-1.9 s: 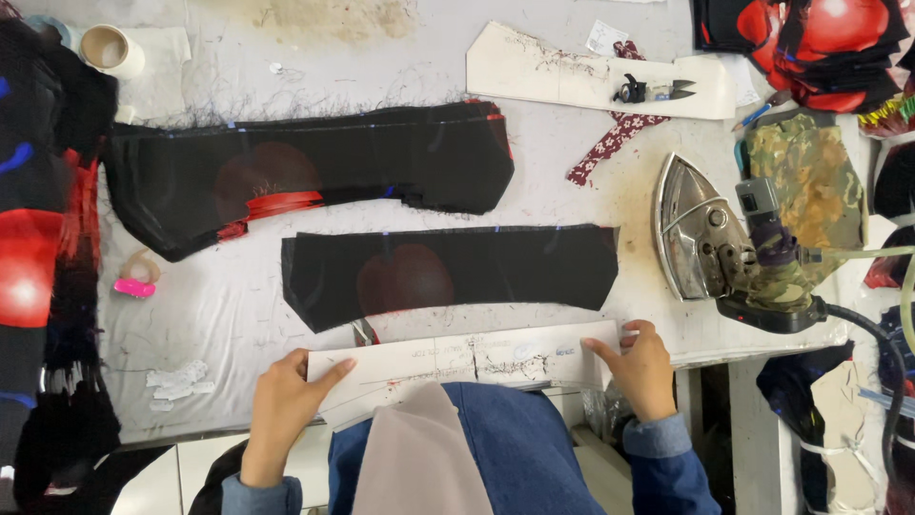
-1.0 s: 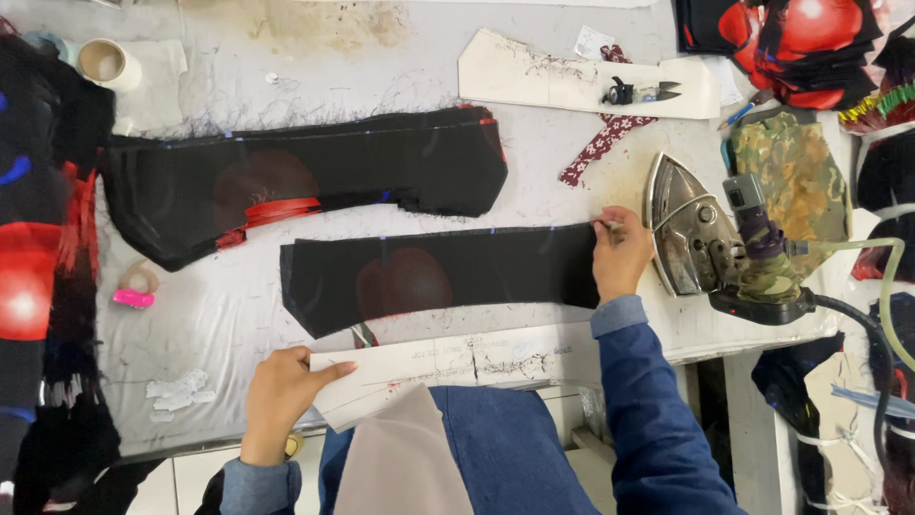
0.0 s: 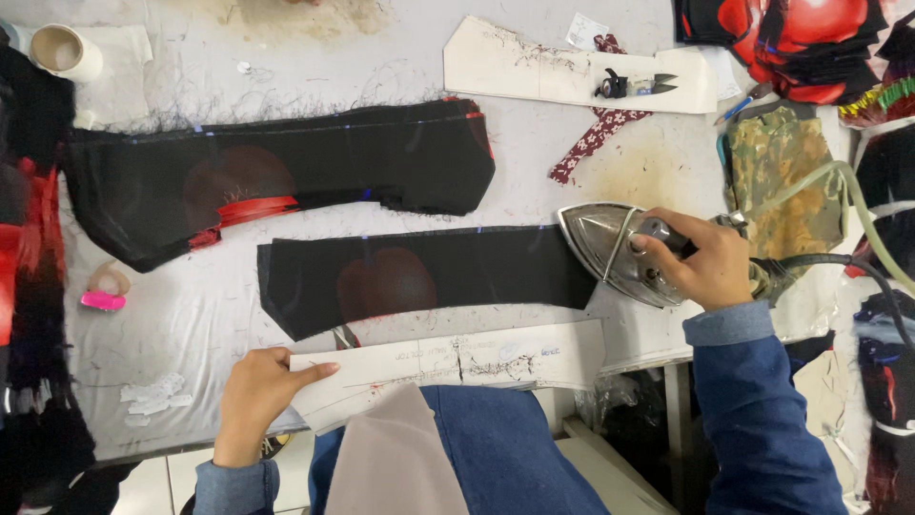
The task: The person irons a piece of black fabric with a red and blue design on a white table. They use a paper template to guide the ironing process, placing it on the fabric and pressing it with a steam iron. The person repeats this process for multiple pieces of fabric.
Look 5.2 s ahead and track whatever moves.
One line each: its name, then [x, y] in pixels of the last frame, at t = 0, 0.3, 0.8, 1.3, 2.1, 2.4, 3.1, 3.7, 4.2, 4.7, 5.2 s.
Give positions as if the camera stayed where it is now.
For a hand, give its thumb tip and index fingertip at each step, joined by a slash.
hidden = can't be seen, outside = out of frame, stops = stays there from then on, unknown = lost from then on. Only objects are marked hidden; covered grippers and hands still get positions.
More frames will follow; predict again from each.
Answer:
white paper collar template: [449, 362] [443, 365] [433, 370] [437, 261] [432, 270] stops
steam iron: [646, 255] [688, 228] [698, 229] stops
left hand: [337, 367]/[277, 384] [332, 376]/[331, 364] [299, 377]/[307, 384] [306, 302]/[290, 323] [309, 318]/[281, 331] [307, 315]/[279, 329] [306, 311]/[279, 327] [312, 311]/[283, 330] [320, 311]/[284, 325] [307, 307]/[277, 323] [292, 307]/[270, 322]
right hand: [639, 239]/[650, 216] [685, 181]/[717, 159] [564, 390]/[563, 374] [566, 237]/[594, 228] [550, 257]/[591, 244] [551, 264]/[592, 248] [561, 304]/[560, 283] [562, 301]/[561, 282] [625, 314]/[631, 295] [559, 309]/[557, 289] [558, 308]/[556, 289]

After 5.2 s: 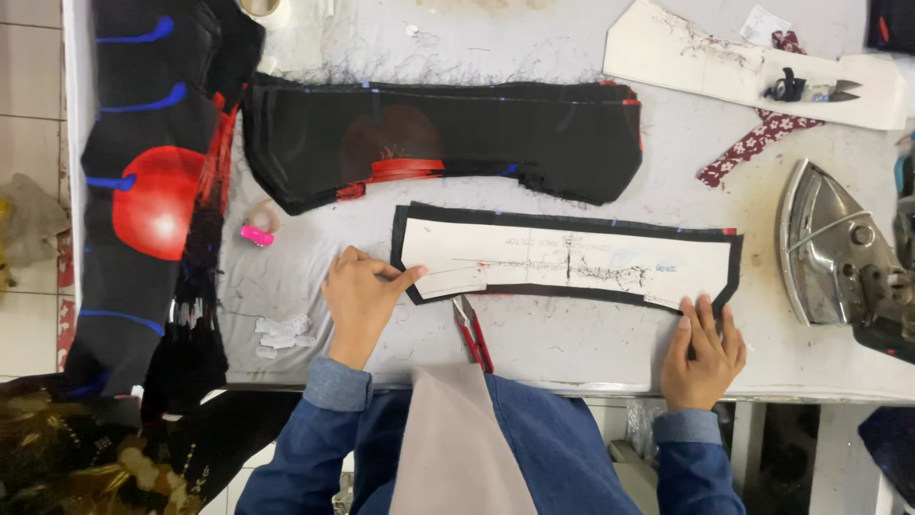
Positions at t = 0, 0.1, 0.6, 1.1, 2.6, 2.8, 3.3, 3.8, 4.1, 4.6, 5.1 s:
white paper collar template: [563, 257] [564, 257] [563, 257] [563, 256] [579, 263] [573, 263] [572, 259] [582, 253] stops
red thread snips: [472, 333] [472, 333] [472, 333] [472, 333] [702, 327] [677, 331] [701, 328] [644, 324] [643, 321] [639, 322] [509, 335]
left hand: [425, 271]/[399, 282] [425, 270]/[402, 283] [423, 270]/[404, 283] [425, 269]/[405, 284] [499, 305]/[507, 292] [561, 320]/[573, 297] [617, 327]/[630, 304] [644, 311]/[668, 286] [642, 312]/[666, 288] [638, 312]/[661, 292] [481, 276]/[499, 266]
right hand: [684, 320]/[685, 300] [685, 321]/[687, 301] [683, 320]/[687, 300] [683, 322]/[687, 301] [694, 333]/[711, 306] [668, 333]/[677, 313] [697, 332]/[677, 329] [654, 319]/[629, 342] [651, 315]/[627, 339] [648, 314]/[626, 336] [522, 319]/[500, 349]

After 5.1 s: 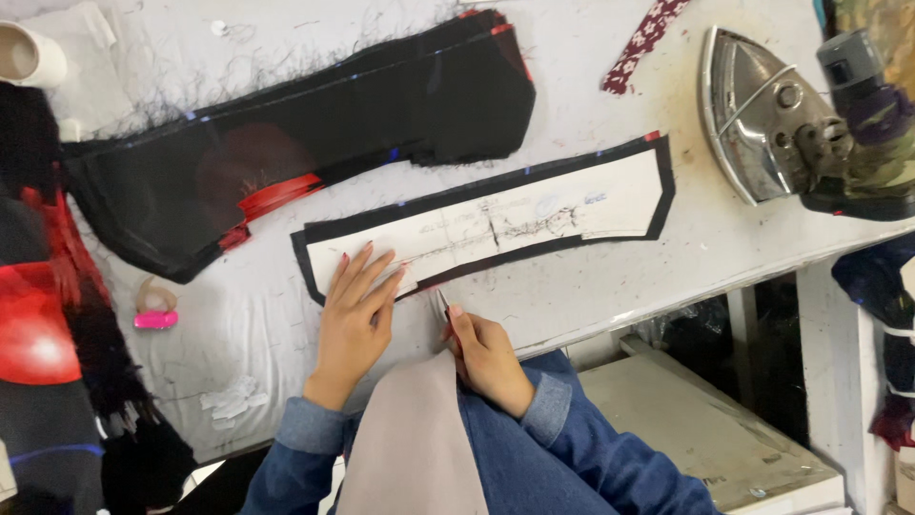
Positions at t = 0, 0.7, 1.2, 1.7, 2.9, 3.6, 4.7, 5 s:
white paper collar template: [483, 227] [479, 226] [478, 226] [479, 228] [473, 233] [465, 239] stops
steam iron: [789, 126] [789, 126] [789, 126] [789, 126] [789, 126] [675, 262] [626, 271] [566, 267]
red thread snips: [450, 326] [422, 315] [424, 314] [424, 313] [424, 339] stops
left hand: [393, 287]/[406, 271] [402, 285]/[414, 266] [401, 286]/[415, 267] [405, 287]/[415, 266] [551, 243]/[525, 236] [539, 238]/[524, 236] [476, 262]/[447, 248] [436, 261]/[432, 256]
right hand: [457, 307]/[446, 343] [428, 304]/[418, 341] [426, 303]/[420, 340] [426, 303]/[421, 337] [695, 146]/[721, 121] [657, 283]/[666, 250] [608, 312]/[628, 266] [545, 311]/[568, 268]

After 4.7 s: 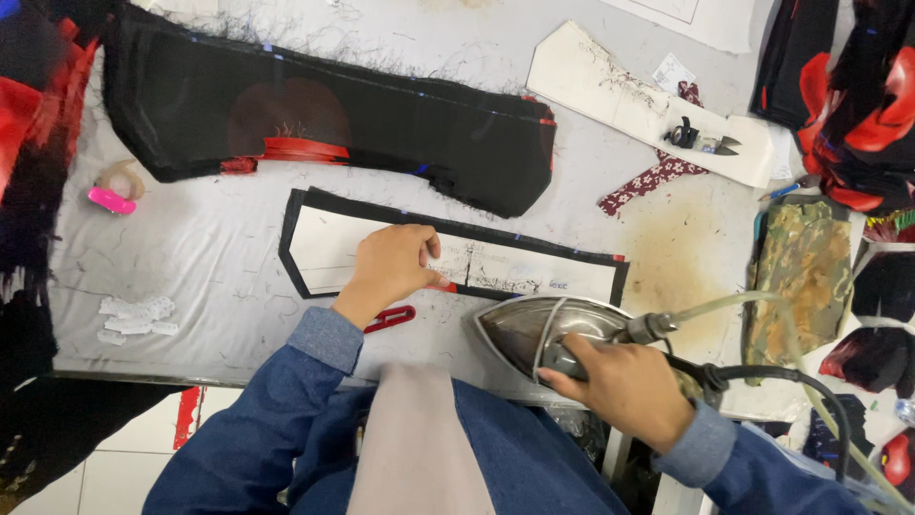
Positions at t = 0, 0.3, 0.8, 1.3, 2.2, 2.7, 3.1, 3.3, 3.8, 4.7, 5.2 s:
white paper collar template: [455, 263] [453, 265] [455, 260] [447, 257] [449, 260] [450, 262] [459, 259] [470, 252] [494, 316] [517, 355] [517, 355]
steam iron: [572, 348] [530, 322] [534, 317] [547, 332] [467, 292] [653, 313] [710, 311] stops
black fabric piece with red and blue print: [452, 256] [452, 256] [452, 256] [452, 256] [452, 256] [452, 256] [452, 256] [452, 256] [473, 256] [379, 109] [351, 112]
left hand: [451, 287]/[432, 263] [417, 269]/[416, 263] [404, 292]/[376, 270] [395, 273]/[371, 268] [331, 243]/[328, 228] [357, 256]/[338, 212] [288, 277]/[280, 249] [290, 284]/[274, 242] [347, 243]/[315, 229] [184, 93]/[186, 74] [89, 189]/[75, 189]
right hand: [545, 376]/[574, 344] [495, 352]/[527, 325] [505, 342]/[537, 317] [523, 365]/[556, 341] [423, 328]/[459, 295] [664, 306]/[691, 287] [492, 272]/[511, 240] [497, 259]/[513, 246] [550, 337]/[539, 314] [571, 153]/[572, 135] [572, 205]/[594, 178]

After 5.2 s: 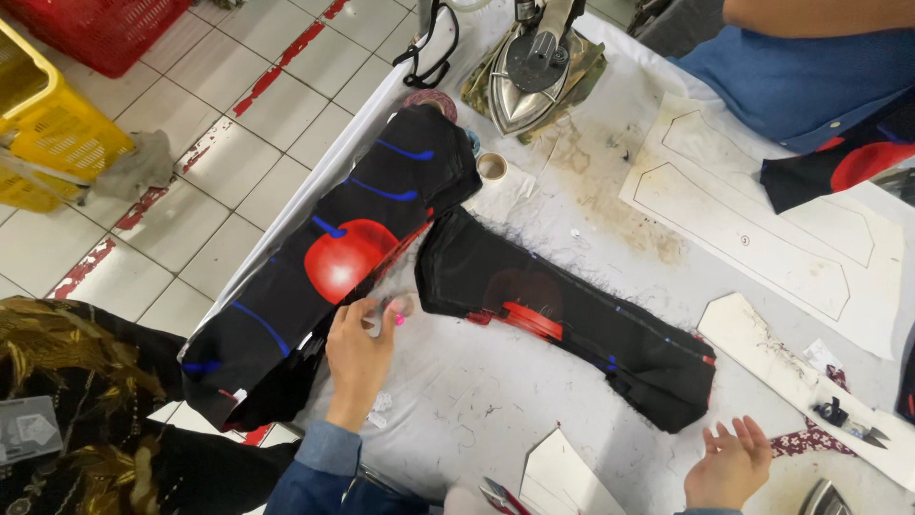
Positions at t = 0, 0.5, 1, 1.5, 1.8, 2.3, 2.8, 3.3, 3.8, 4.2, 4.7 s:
black fabric piece with red and blue print: [340, 260] [340, 260] [339, 265] [346, 258] [368, 254] [603, 462] [707, 497] [660, 474] [668, 476] stops
left hand: [395, 307]/[379, 302] [394, 323]/[392, 301] [325, 280]/[330, 272] [332, 277]/[329, 276] [359, 289]/[362, 286] [576, 509]/[582, 452] [598, 506]/[587, 497] outside/[582, 489] outside outside/[603, 510] outside/[594, 505]
right hand: [722, 440]/[746, 423] [683, 434]/[693, 423] [666, 449]/[670, 436] [597, 446]/[583, 440] [564, 456]/[543, 450] [651, 477]/[629, 446] outside/[730, 512] outside outside outside outside

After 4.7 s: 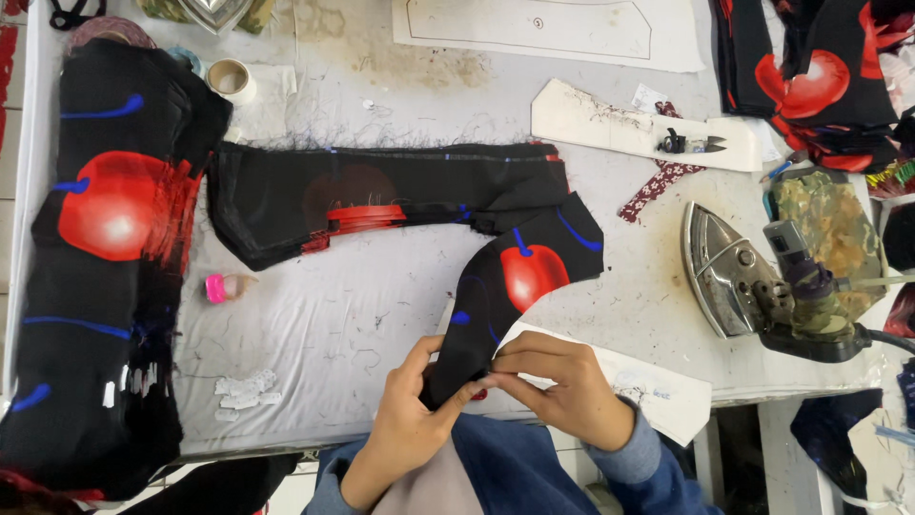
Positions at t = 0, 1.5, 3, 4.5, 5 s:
black fabric piece with red and blue print: [503, 282] [487, 293] [474, 325] [524, 303] [517, 306]
left hand: [480, 383]/[465, 351] [409, 373]/[401, 412] [471, 379]/[492, 353] [357, 297]/[361, 289] [371, 287]/[364, 298]
right hand: [491, 389]/[488, 374] [424, 313]/[404, 301] [500, 414]/[473, 322] [668, 286]/[667, 297] [648, 296]/[654, 314]

